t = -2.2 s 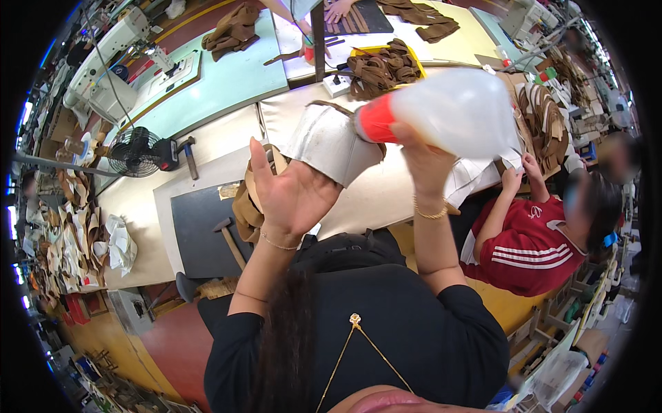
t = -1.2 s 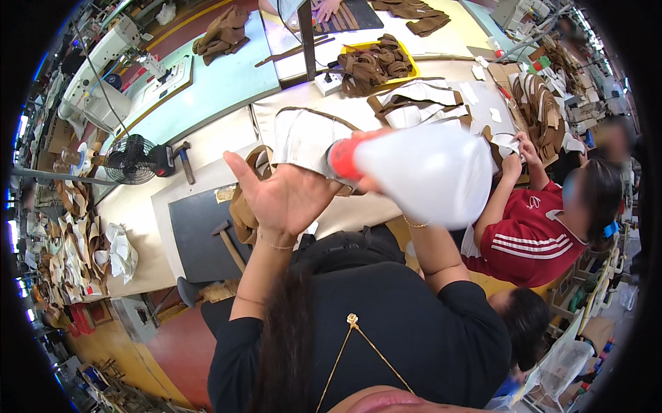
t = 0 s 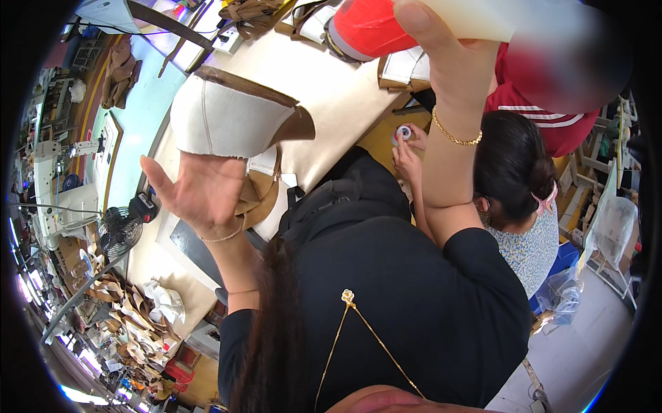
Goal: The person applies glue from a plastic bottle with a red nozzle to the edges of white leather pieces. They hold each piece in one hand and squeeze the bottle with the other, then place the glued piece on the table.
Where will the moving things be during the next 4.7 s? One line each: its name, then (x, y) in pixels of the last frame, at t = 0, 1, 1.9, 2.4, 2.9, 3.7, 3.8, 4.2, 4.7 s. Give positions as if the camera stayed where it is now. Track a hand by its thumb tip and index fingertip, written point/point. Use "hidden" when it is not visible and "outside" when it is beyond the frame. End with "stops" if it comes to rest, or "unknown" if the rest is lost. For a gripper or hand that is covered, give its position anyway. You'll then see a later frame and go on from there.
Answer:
plastic glue bottle with red nozzle: (445, 21) (519, 177) (434, 151) (479, 192) (446, 136) (376, 148) (411, 109) (404, 167) (414, 199)
white leather piece with brown trim: (233, 116) (310, 185) (297, 169) (299, 190) (298, 181) (275, 158) (308, 174) (276, 147) (285, 136)
left hand: (140, 169)/(199, 101) (237, 215)/(292, 150) (210, 205)/(276, 141) (202, 220)/(281, 156) (185, 196)/(280, 143) (194, 189)/(295, 130) (195, 190)/(301, 131) (183, 190)/(290, 118) (184, 182)/(290, 110)
right hand: (386, 3)/outside (414, 187)/(465, 138) (386, 166)/(404, 126) (386, 202)/(419, 153) (387, 146)/(415, 109) (304, 188)/(332, 132) (310, 180)/(340, 118) (336, 177)/(355, 134) (389, 168)/(406, 116)

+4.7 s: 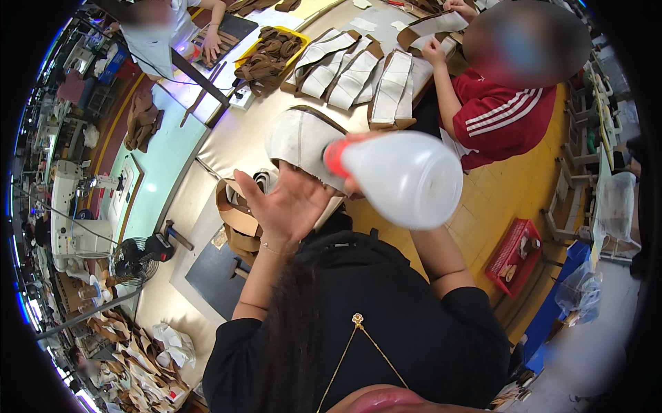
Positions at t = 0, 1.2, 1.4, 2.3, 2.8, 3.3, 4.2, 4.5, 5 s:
plastic glue bottle with red nozzle: (397, 176) (455, 143) (433, 156) (409, 126) (404, 160) (377, 129) (328, 56) (343, 7) (370, 7)
white leather piece with brown trim: (302, 142) (302, 159) (305, 163) (306, 163) (310, 141) (281, 127) (257, 120) (285, 80) (321, 47)
left hand: (227, 172)/(304, 128) (236, 173)/(304, 145) (241, 176)/(312, 152) (251, 161)/(321, 134) (267, 147)/(337, 124) (244, 156)/(320, 121) (261, 181)/(247, 157) (298, 154)/(273, 151) (339, 90)/(322, 90)
right hand: (374, 153)/(380, 121) (392, 167)/(407, 121) (387, 165)/(403, 135) (361, 168)/(379, 119) (373, 162)/(389, 125) (338, 165)/(346, 115) (346, 49)/(311, 67) (349, 4)/(333, 20) (370, 7)/(367, 12)

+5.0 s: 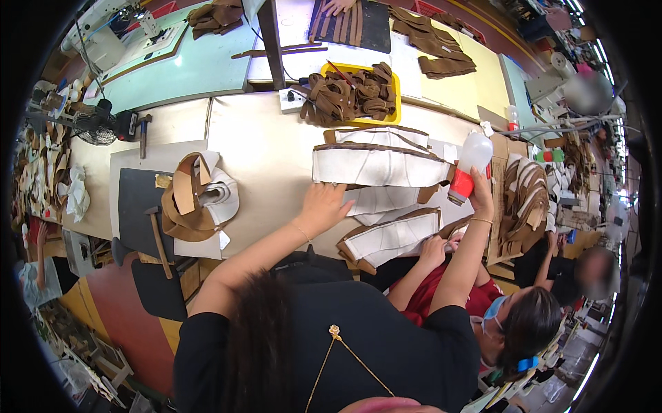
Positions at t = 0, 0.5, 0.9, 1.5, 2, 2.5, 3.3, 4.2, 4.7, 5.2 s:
plastic glue bottle with red nozzle: (472, 165) (445, 160) (359, 169) (292, 173) (200, 198) (258, 237) (245, 214) (233, 234) (281, 234) (253, 241)
white leather piece with brown trim: (381, 167) (374, 183) stops
white leather piece with brown trim: (191, 186) (191, 186) (183, 190) (139, 188) (132, 262) (157, 275) (159, 248) (160, 233) (143, 241) (144, 251)
left hand: (351, 204)/(342, 186) (347, 238)/(348, 217) (219, 160)/(204, 159) (150, 167)/(155, 159) (172, 210)/(182, 200) (204, 217)/(209, 217) (191, 169)/(201, 178) (172, 176)/(205, 172) (176, 194)/(193, 184) (173, 205)/(190, 194)
right hand: (471, 168)/(465, 164) (438, 161)/(435, 166) (354, 177)/(356, 171) (283, 188)/(290, 163) (195, 236)/(195, 173) (276, 277)/(235, 218) (246, 244)/(240, 197) (229, 265)/(230, 212) (242, 262)/(289, 179) (202, 236)/(226, 189)

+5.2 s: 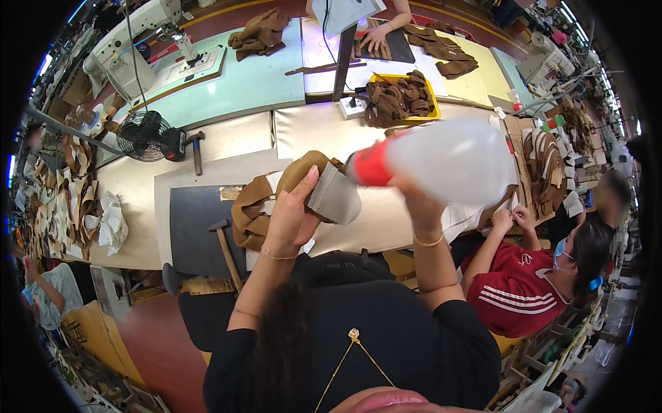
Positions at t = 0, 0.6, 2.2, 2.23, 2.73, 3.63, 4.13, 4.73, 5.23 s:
plastic glue bottle with red nozzle: (434, 162) (434, 142) (459, 174) (448, 182) (457, 157) (413, 200) (442, 166) (394, 186) (418, 188)
white leather piece with brown trim: (325, 190) (323, 181) (322, 157) (321, 159) (317, 189) (321, 187) (325, 183) (321, 159) (319, 166)
left hand: (312, 171)/(325, 162) (292, 164)/(324, 156) (278, 182)/(306, 135) (277, 182)/(307, 136) (277, 159)/(313, 155) (276, 167)/(318, 157) (273, 174)/(324, 163) (263, 166)/(345, 161) (244, 170)/(331, 151)
right hand: (375, 177)/(401, 131) (375, 161)/(393, 131) (416, 181)/(429, 134) (400, 199)/(413, 142) (424, 169)/(451, 128) (377, 197)/(377, 154) (399, 176)/(411, 130) (341, 203)/(362, 154) (369, 203)/(380, 154)

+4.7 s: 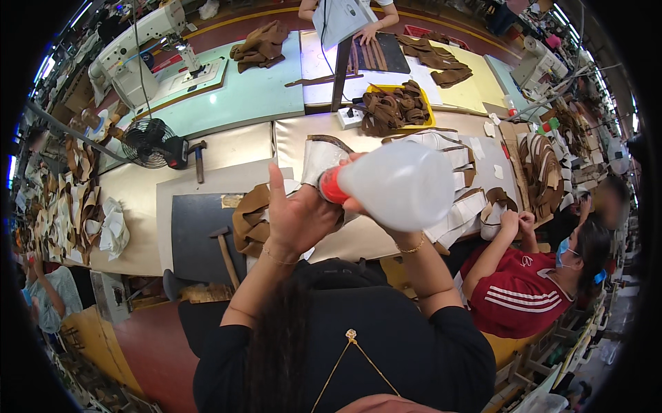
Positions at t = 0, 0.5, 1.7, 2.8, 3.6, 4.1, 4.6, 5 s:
plastic glue bottle with red nozzle: (391, 186) (413, 185) (483, 146) (425, 148) (415, 167) (422, 202) (452, 141) (423, 114)
white leather piece with brown trim: (322, 161) (320, 167) (330, 144) (338, 168) (316, 152) (332, 169) (337, 174) (330, 169)
left hand: (268, 168)/(344, 163) (249, 170)/(332, 154) (224, 125)/(322, 117) (292, 165)/(345, 157) (248, 154)/(345, 142) (248, 163)/(337, 155) (248, 156)/(330, 150) (254, 145)/(334, 147)
right hand: (341, 202)/(360, 156) (367, 200)/(377, 155) (447, 138)/(473, 121) (369, 170)/(393, 128) (372, 184)/(377, 146) (392, 175)/(404, 146) (388, 151)/(409, 123) (375, 134)/(400, 109)

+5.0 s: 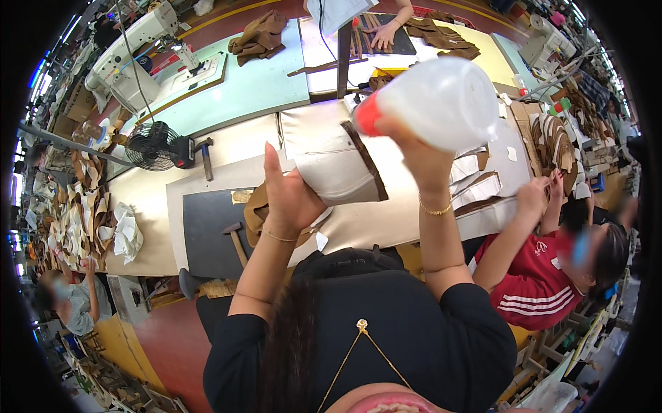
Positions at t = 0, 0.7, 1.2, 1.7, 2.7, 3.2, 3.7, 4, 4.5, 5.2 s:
plastic glue bottle with red nozzle: (432, 104) (427, 101) (433, 130) (459, 126) (426, 157) (431, 159) (457, 160) (469, 139) (445, 186) (503, 137)
white leather piece with brown trim: (336, 165) (327, 165) (333, 173) (327, 184) (323, 148) (317, 139) (327, 142) (342, 155) (340, 154) (344, 161)
left hand: (255, 146)/(339, 140) (236, 146)/(325, 133) (265, 163)/(325, 149) (265, 198)/(314, 166) (248, 152)/(352, 129) (246, 151)/(350, 127) (232, 157)/(334, 112) (232, 167)/(332, 129) (245, 170)/(341, 138) (269, 144)/(341, 130)
right hand: (381, 128)/(407, 99) (398, 128)/(409, 114) (383, 150)/(401, 120) (424, 135)/(432, 112) (363, 157)/(376, 125) (364, 164)/(378, 127) (424, 168)/(409, 129) (400, 166)/(415, 128) (405, 139)/(407, 120) (471, 135)/(487, 120)

